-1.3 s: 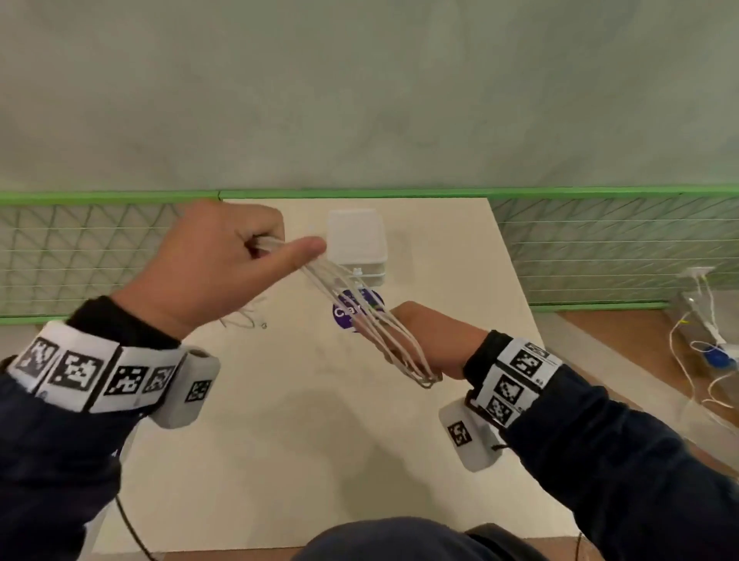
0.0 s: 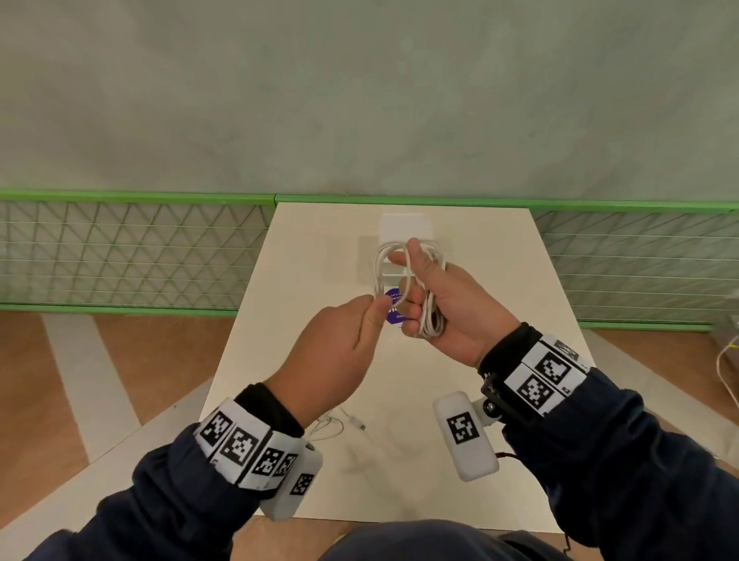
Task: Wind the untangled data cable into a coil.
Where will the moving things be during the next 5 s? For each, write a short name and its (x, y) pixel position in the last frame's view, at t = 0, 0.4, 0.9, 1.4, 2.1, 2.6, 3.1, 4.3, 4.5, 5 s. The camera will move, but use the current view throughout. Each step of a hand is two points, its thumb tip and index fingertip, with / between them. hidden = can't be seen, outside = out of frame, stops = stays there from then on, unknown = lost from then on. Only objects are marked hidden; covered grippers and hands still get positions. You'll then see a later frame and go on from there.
white data cable bundle: (413, 283) (401, 302) (403, 304) (402, 311) (429, 287) (492, 286) (380, 376) (436, 310) (438, 305) (331, 371)
left hand: (384, 299)/(370, 340) (404, 347)/(374, 379) (385, 286)/(379, 342) (375, 252)/(376, 334) (402, 295)/(372, 352) (355, 387)/(298, 388) (359, 280)/(301, 293) (370, 366)/(362, 382) (373, 377)/(368, 388) (341, 410)/(348, 400)
right hand: (410, 243)/(386, 265) (376, 286)/(375, 299) (380, 298)/(370, 300) (366, 310)/(357, 305) (413, 256)/(409, 273) (479, 219)/(482, 263) (351, 411)/(382, 414) (415, 283)/(416, 287) (408, 282)/(412, 289) (308, 448)/(333, 370)

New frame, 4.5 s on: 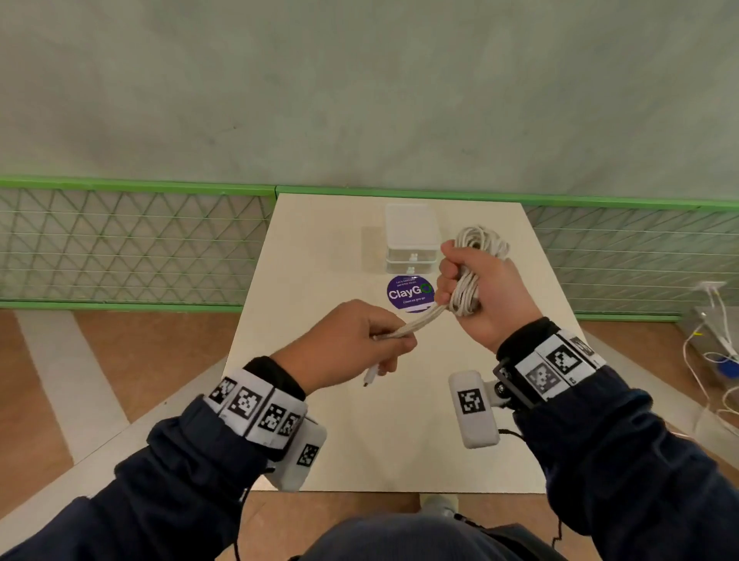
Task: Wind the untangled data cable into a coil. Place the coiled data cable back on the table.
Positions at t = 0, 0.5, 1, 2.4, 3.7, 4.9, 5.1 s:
white data cable bundle: (472, 272) (372, 335) (385, 341) hidden (406, 279) (411, 272) (411, 271)
left hand: (411, 340)/(406, 351) (383, 370)/(390, 361) (404, 345)/(392, 347) unknown
right hand: (441, 253)/(447, 258) (356, 405)/(370, 337) (387, 362)/(384, 345) unknown

